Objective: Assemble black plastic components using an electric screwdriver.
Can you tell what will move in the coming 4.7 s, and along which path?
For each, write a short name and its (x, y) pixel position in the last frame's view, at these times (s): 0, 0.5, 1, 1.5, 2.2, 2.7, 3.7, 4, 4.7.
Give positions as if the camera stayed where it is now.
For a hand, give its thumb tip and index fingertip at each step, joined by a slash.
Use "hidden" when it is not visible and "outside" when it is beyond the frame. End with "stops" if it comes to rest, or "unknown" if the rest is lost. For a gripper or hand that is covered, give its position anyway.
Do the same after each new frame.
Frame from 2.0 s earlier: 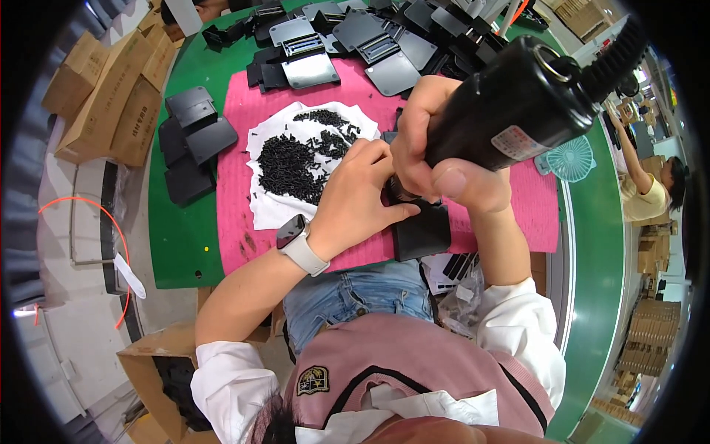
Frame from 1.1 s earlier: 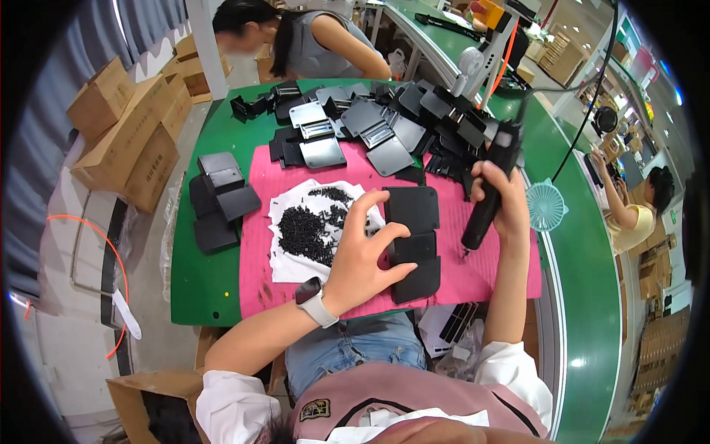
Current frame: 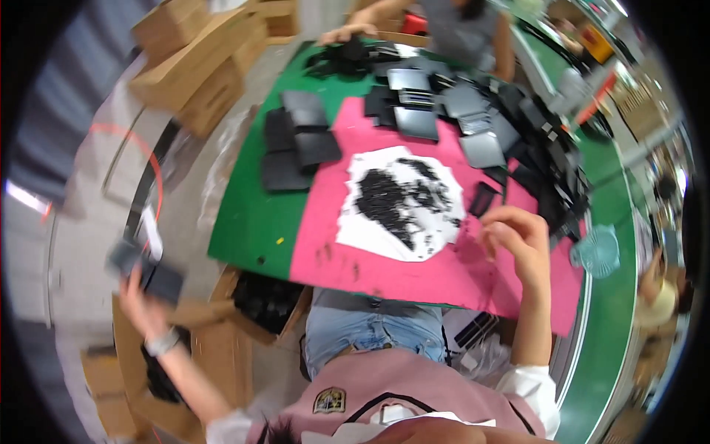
black electric screwdriver: (552, 211) (552, 211) (552, 211) (552, 211) (552, 211) (552, 211) (552, 211) (551, 223) (608, 202)
black plastic stand assembly: (474, 124) (477, 122) (447, 175) (435, 172) (439, 177) (448, 183) (465, 235) stops
small black plastic cover plate: hidden hidden hidden (497, 174) (503, 177) (455, 187) (471, 234) stops
left hand: (136, 278)/(132, 271) (134, 287)/(130, 280) (443, 164)/(440, 146) (425, 164)/(425, 147) (424, 164)/(430, 149) (441, 190)/(439, 160) (403, 180)/(400, 174) (403, 170)/(404, 167) (470, 188)/(473, 193)
right hand: (497, 222)/(485, 222) (466, 135)/(488, 104) (436, 214)/(475, 156) (497, 187)/(494, 165) (517, 172)/(510, 149) (469, 187)/(475, 169) (520, 217)/(534, 210) (543, 214)/(575, 212) (610, 218)/(592, 149)

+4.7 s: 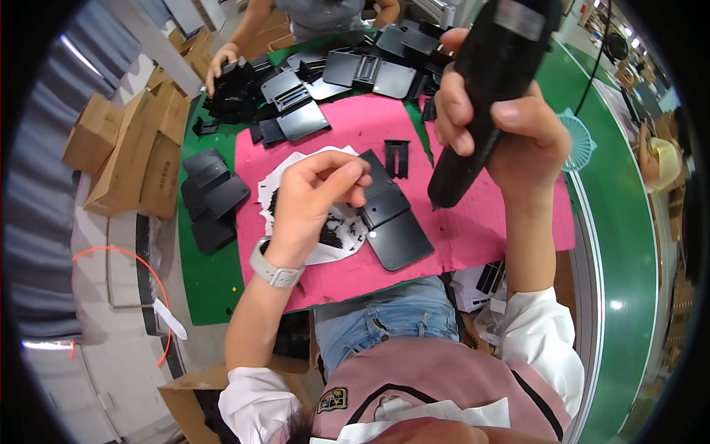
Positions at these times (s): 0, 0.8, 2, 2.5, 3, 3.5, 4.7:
black electric screwdriver: (491, 89) (481, 131) (471, 133) (451, 108) (439, 103) (422, 93) (468, 139)
left hand: (353, 165)/(363, 166) (369, 197)/(376, 203) (375, 206)/(378, 203) (366, 209)/(362, 207) (372, 215)/(367, 213) (375, 217)/(370, 216) (386, 215)/(388, 215)
right hand: (510, 107)/(442, 40) (581, 140)/(519, 68) (561, 116)/(498, 70) (502, 113)/(440, 77) (476, 111)/(429, 78) (418, 120)/(403, 106) (572, 119)/(499, 84)

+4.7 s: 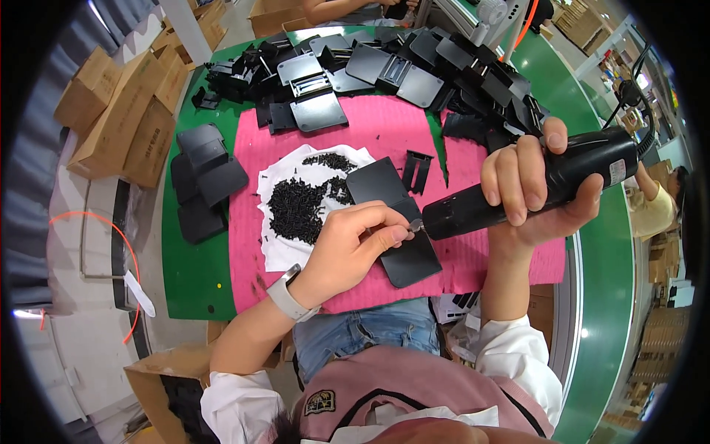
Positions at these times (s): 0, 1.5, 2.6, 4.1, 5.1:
black electric screwdriver: (527, 185) (459, 157) (455, 195) (524, 154) (524, 154)
black plastic stand assembly: (396, 220) (394, 226) (390, 222) (405, 152) hidden
black plastic stand assembly: hidden hidden hidden (397, 67) (390, 82)
left hand: (402, 231)/(402, 230) (398, 241)/(380, 218) (398, 234)/(378, 214) (411, 184)/(389, 140) (123, 252)/(122, 244)
right hand: (610, 185)/(562, 137) (421, 198)/(405, 155) (403, 250)/(393, 185) (478, 185)/(441, 176) (383, 107)/(407, 71)

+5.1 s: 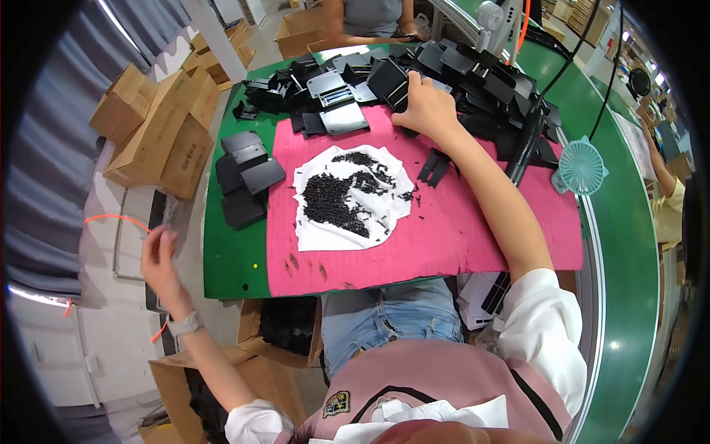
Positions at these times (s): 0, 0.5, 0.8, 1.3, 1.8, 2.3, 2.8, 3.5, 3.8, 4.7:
black electric screwdriver: (526, 147) (526, 147) (526, 147) (526, 147) (526, 147) (526, 147) (526, 147) (526, 147) (519, 160) (498, 103)
black plastic stand assembly: (404, 91) (370, 103) (347, 123) (322, 142) (344, 145) (359, 148) (357, 165) (403, 197) stops
small black plastic cover plate: hidden hidden hidden (467, 125) (451, 101) (378, 157) (365, 170) (406, 197) stops
small black slotted bracket: (434, 168) (434, 168) (434, 168) (434, 168) (434, 168) (430, 168) (425, 168) (442, 133) stops
left hand: (166, 235)/(165, 229) (366, 101)/(355, 86) (342, 128)/(343, 105) (305, 142)/(308, 126) (335, 149)/(338, 135) (371, 170)/(361, 142) (357, 166)/(351, 139) (388, 187)/(376, 165) (330, 194)/(320, 181) (405, 161)/(411, 156)
right hand: (400, 113)/(417, 80) (401, 102)/(399, 63) (384, 126)/(375, 87) (480, 124)/(472, 107) (461, 103)/(456, 96) (396, 148)/(391, 152) (415, 161)/(421, 113) (460, 134)/(462, 105) (520, 147)/(539, 133) (535, 88)/(479, 51)

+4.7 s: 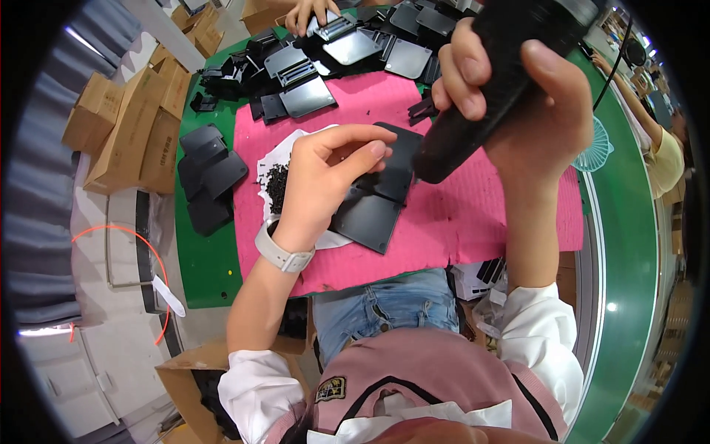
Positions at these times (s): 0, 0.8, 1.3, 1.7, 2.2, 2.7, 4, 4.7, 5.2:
black electric screwdriver: (499, 78) (506, 131) (491, 119) (462, 109) (410, 77) (440, 87) (523, 132) (506, 133) (499, 119)
left hand: (379, 146)/(386, 139) (367, 159)/(376, 164) (374, 167)/(375, 164) (371, 174)/(362, 169) (366, 177)/(363, 173) (370, 174)/(358, 162) (370, 190)/(371, 187) (374, 200)/(376, 191) (387, 210)/(374, 189)
right hand: (553, 62)/(470, 6) (620, 172)/(550, 67) (603, 123)/(516, 46) (481, 128)/(422, 71) (349, 115)/(355, 88) (396, 137)/(383, 93) (616, 156)/(551, 78) (600, 143)/(527, 70) (583, 94)/(499, 51)

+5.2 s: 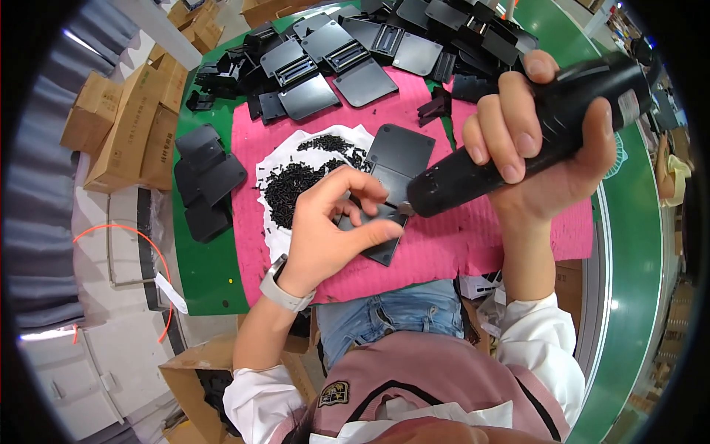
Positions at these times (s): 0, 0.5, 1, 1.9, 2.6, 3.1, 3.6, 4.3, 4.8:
black electric screwdriver: (527, 135) (529, 124) (511, 113) (506, 128) (531, 148) stops
black plastic stand assembly: (390, 189) (391, 192) (389, 193) (363, 123) (318, 166) (196, 410) hidden hidden hidden
left hand: (395, 220)/(381, 197) (384, 211)/(373, 190) (385, 214)/(374, 196) (365, 158)/(340, 135) (298, 151)/(286, 134) (185, 407)/(191, 405) (168, 345)/(160, 340) (377, 207)/(373, 203) (338, 184)/(329, 188)
right hand: (617, 115)/(531, 57) (518, 142)/(462, 89) (457, 162)/(437, 114) (490, 114)/(508, 84) (401, 212)/(392, 191) (416, 167)/(413, 167) (430, 202)/(430, 155) (405, 196)/(405, 179) (409, 192)/(409, 181)

